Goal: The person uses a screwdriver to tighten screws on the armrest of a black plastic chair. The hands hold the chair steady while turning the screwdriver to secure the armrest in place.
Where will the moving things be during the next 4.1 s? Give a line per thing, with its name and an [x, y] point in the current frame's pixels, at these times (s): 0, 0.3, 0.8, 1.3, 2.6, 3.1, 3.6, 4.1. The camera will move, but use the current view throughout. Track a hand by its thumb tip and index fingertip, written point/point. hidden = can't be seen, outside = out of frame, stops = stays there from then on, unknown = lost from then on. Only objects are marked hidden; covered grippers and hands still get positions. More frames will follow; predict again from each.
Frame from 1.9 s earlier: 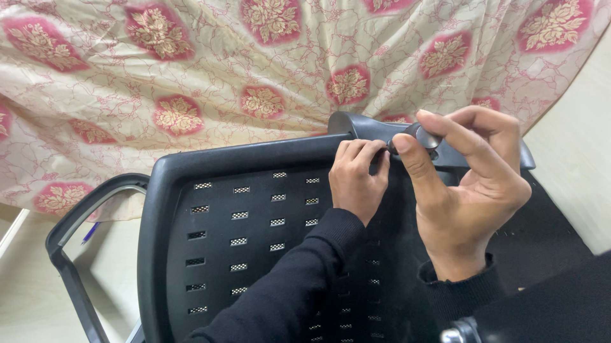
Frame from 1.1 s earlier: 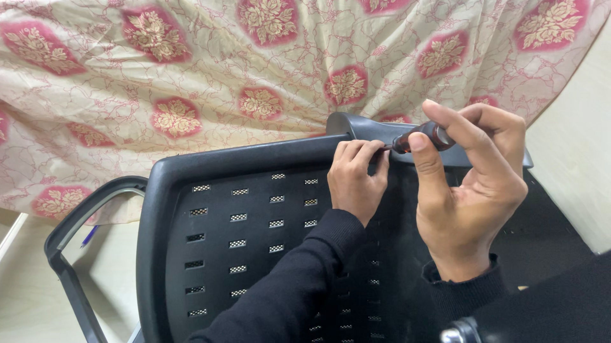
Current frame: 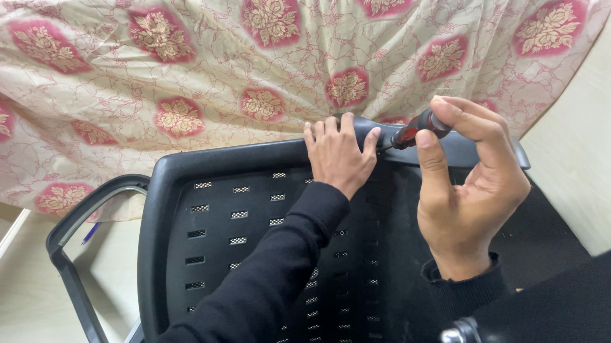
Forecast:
red and black screwdriver: [416, 131] [419, 134] [412, 139] [415, 148] [416, 144] [418, 142] [414, 134] [418, 141]
left hand: [378, 129]/[348, 115] [379, 135]/[339, 140] [381, 139]/[341, 142] [379, 137]/[340, 144] [380, 136]/[340, 141] [381, 136]/[339, 138] stops
right hand: [422, 129]/[439, 109] [424, 135]/[445, 116] [419, 139]/[425, 121] [412, 142]/[440, 149] [412, 144]/[445, 145] [415, 138]/[444, 132] [429, 135]/[439, 122] [438, 136]/[459, 120]

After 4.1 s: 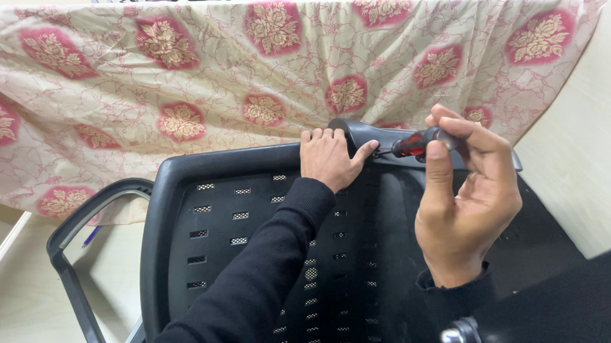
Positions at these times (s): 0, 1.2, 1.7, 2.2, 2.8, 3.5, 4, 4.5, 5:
red and black screwdriver: [413, 144] [423, 139] [413, 129] [418, 130] [441, 155] [429, 139] [430, 167] [435, 160] [432, 165]
left hand: [376, 144]/[338, 140] [396, 154]/[389, 144] [382, 156]/[383, 149] [381, 165]/[375, 135] [399, 160]/[391, 151] [396, 151]/[396, 141] [390, 163]/[378, 158] [396, 160]/[388, 151] [406, 159]/[387, 147]
right hand: [432, 139]/[451, 124] [410, 140]/[448, 98] [414, 132]/[439, 105] [436, 118]/[451, 113] [414, 127]/[461, 91] [401, 148]/[452, 115] [399, 140]/[434, 114] [392, 143]/[447, 114] [394, 146]/[419, 134]

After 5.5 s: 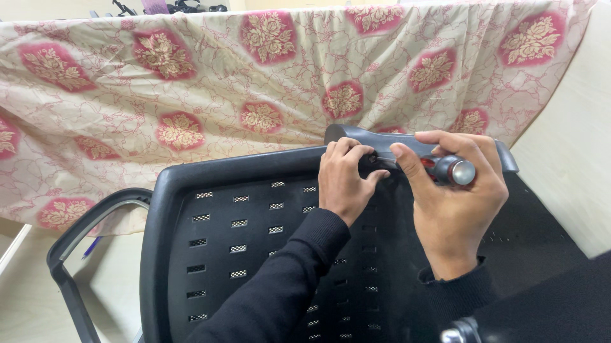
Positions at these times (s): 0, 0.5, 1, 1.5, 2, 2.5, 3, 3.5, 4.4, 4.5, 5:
red and black screwdriver: [434, 168] [438, 173] [459, 179] [478, 189] [469, 166] [469, 156] [472, 133] [465, 126] [450, 130] [453, 127] [446, 124]
left hand: [386, 174]/[370, 152] [387, 173]/[370, 158] [384, 170]/[371, 155] [421, 195]/[415, 131] [407, 185]/[415, 141] [417, 181]/[413, 142] [425, 180]/[416, 146] [429, 178]/[430, 139] [423, 176]/[419, 139] [426, 180]/[417, 141] [431, 174]/[427, 132]
right hand: [391, 149]/[418, 142] [395, 154]/[421, 148] [415, 154]/[447, 148] [433, 160]/[470, 156] [440, 132]/[456, 146] [455, 122]/[444, 162] [448, 108]/[444, 150] [435, 114]/[438, 148] [484, 100]/[455, 126] [489, 91]/[455, 128] [469, 81]/[435, 135]

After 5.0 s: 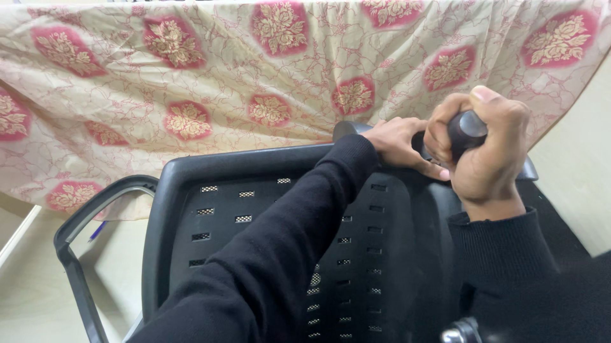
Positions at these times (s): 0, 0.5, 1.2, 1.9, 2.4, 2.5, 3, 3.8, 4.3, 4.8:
red and black screwdriver: [462, 132] [461, 125] [460, 146] [483, 139] [469, 151] [470, 152] [468, 147] [464, 160] [480, 166] [455, 179]
left hand: [441, 180]/[438, 137] [442, 165]/[440, 156] [439, 170]/[431, 161] [445, 141]/[431, 151] [455, 147]/[432, 141] [454, 147]/[432, 142] [465, 152]/[456, 154] [460, 160]/[452, 157] [476, 144]/[446, 150] [487, 145]/[446, 149]
right hand: [489, 89]/[449, 143] [507, 97]/[452, 120] [494, 114]/[463, 155] [527, 104]/[478, 142] [486, 124]/[454, 157] [487, 125]/[457, 159] [492, 116]/[471, 135] [469, 132]/[453, 166] [468, 143]/[444, 159] [444, 166]/[426, 177]

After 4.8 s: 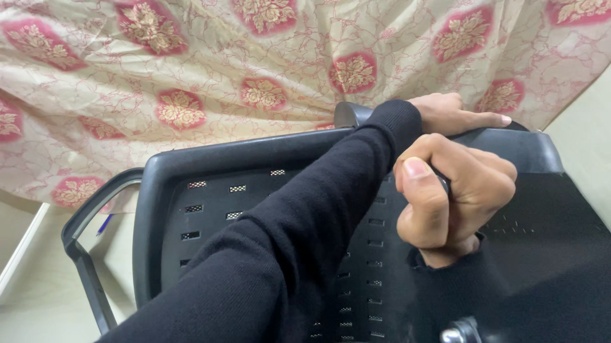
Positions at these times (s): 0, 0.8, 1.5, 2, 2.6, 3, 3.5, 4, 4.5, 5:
red and black screwdriver: [440, 181] [480, 201] [481, 199] [515, 166] [505, 163] [494, 187] [494, 170] [513, 158] [478, 179] [477, 156]
left hand: [504, 123]/[458, 128] [505, 122]/[457, 113] [506, 123]/[456, 114] [503, 127]/[453, 115] [484, 126]/[453, 124] [504, 127]/[454, 120] [503, 124]/[455, 123] [491, 120]/[487, 111] [507, 108]/[452, 141] [488, 118]/[486, 124]
right hand: [424, 167]/[407, 176] [452, 213]/[451, 215] [518, 186]/[490, 190] [515, 177]/[498, 181] [514, 144]/[483, 154] [504, 169]/[498, 161] [472, 180]/[457, 189] [500, 131]/[470, 154] [465, 159]/[443, 174] [458, 171]/[448, 186]

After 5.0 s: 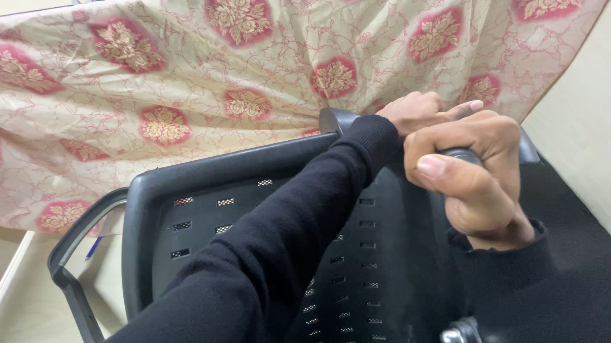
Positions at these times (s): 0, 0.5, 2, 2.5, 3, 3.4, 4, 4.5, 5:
red and black screwdriver: [456, 158] [467, 156] [467, 159] [411, 173] [454, 180] [435, 182] [425, 138] [432, 174] [441, 165]
left hand: [469, 114]/[467, 120] [450, 130]/[437, 127] [427, 157]/[454, 131] [419, 165]/[417, 157] [416, 163]/[413, 149] [409, 165]/[407, 155] [418, 160]/[418, 147] [412, 164]/[416, 147] [413, 163]/[417, 147]
right hand: [439, 174]/[432, 187] [452, 139]/[433, 155] [510, 134]/[471, 147] [408, 135]/[380, 147] [432, 129]/[413, 176] [410, 160]/[404, 181] [440, 109]/[426, 129] [418, 151]/[404, 160] [422, 133]/[407, 161]

